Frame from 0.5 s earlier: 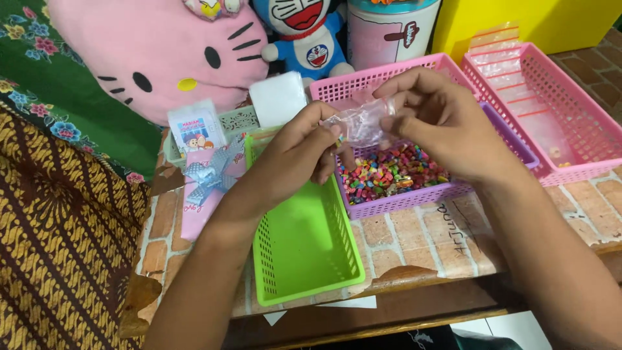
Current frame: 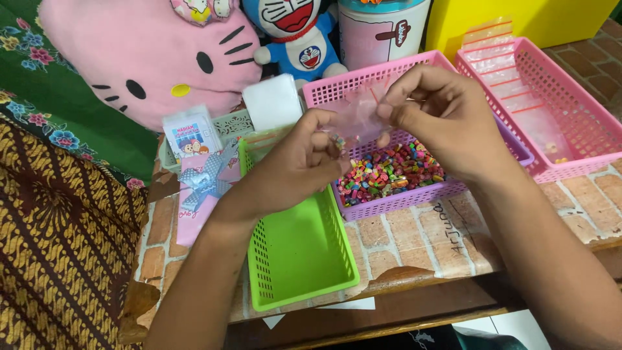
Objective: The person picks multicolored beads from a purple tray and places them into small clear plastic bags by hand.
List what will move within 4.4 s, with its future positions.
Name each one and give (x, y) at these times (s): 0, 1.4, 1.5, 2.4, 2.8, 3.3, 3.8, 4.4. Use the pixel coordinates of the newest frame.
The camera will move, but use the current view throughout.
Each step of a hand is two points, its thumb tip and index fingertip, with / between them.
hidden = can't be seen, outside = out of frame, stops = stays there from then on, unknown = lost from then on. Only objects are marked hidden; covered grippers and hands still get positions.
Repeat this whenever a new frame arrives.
small clear zip bag: (358, 122) (378, 154) (377, 156) (359, 158) (344, 124) (338, 124) (336, 134) (356, 145)
left hand: (350, 165)/(347, 129) (365, 206)/(366, 191) (367, 205)/(367, 195) (367, 181)/(372, 172) (352, 156)/(358, 154) (342, 153)/(347, 148) (340, 155)/(337, 161) (354, 174)/(350, 174)
right hand: (382, 111)/(384, 111) (369, 133)/(382, 129) (367, 134)/(379, 130) (364, 146)/(358, 136) (399, 121)/(384, 124) (367, 164)/(370, 164) (370, 164)/(373, 155) (384, 117)/(387, 114)

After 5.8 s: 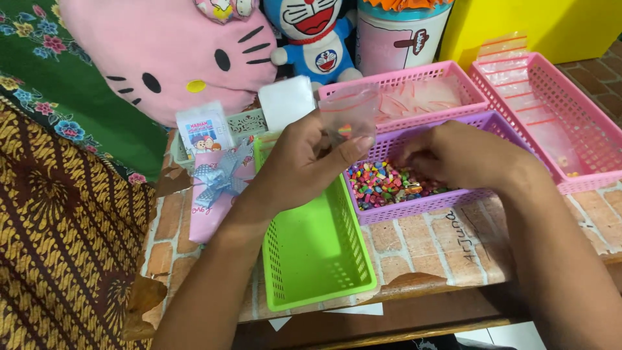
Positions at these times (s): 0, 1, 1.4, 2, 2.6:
small clear zip bag: (349, 117) (357, 124) (360, 126) stops
orange striped bead: (345, 129) (350, 136) stops
left hand: (367, 143)/(372, 140) (373, 149)/(380, 149) (375, 151)/(378, 158) (374, 153)/(373, 152) (374, 152)/(373, 152)
right hand: (412, 166)/(397, 171) (416, 163)/(402, 168) (406, 170)/(400, 173) (404, 157)/(399, 161) (415, 125)/(397, 107)

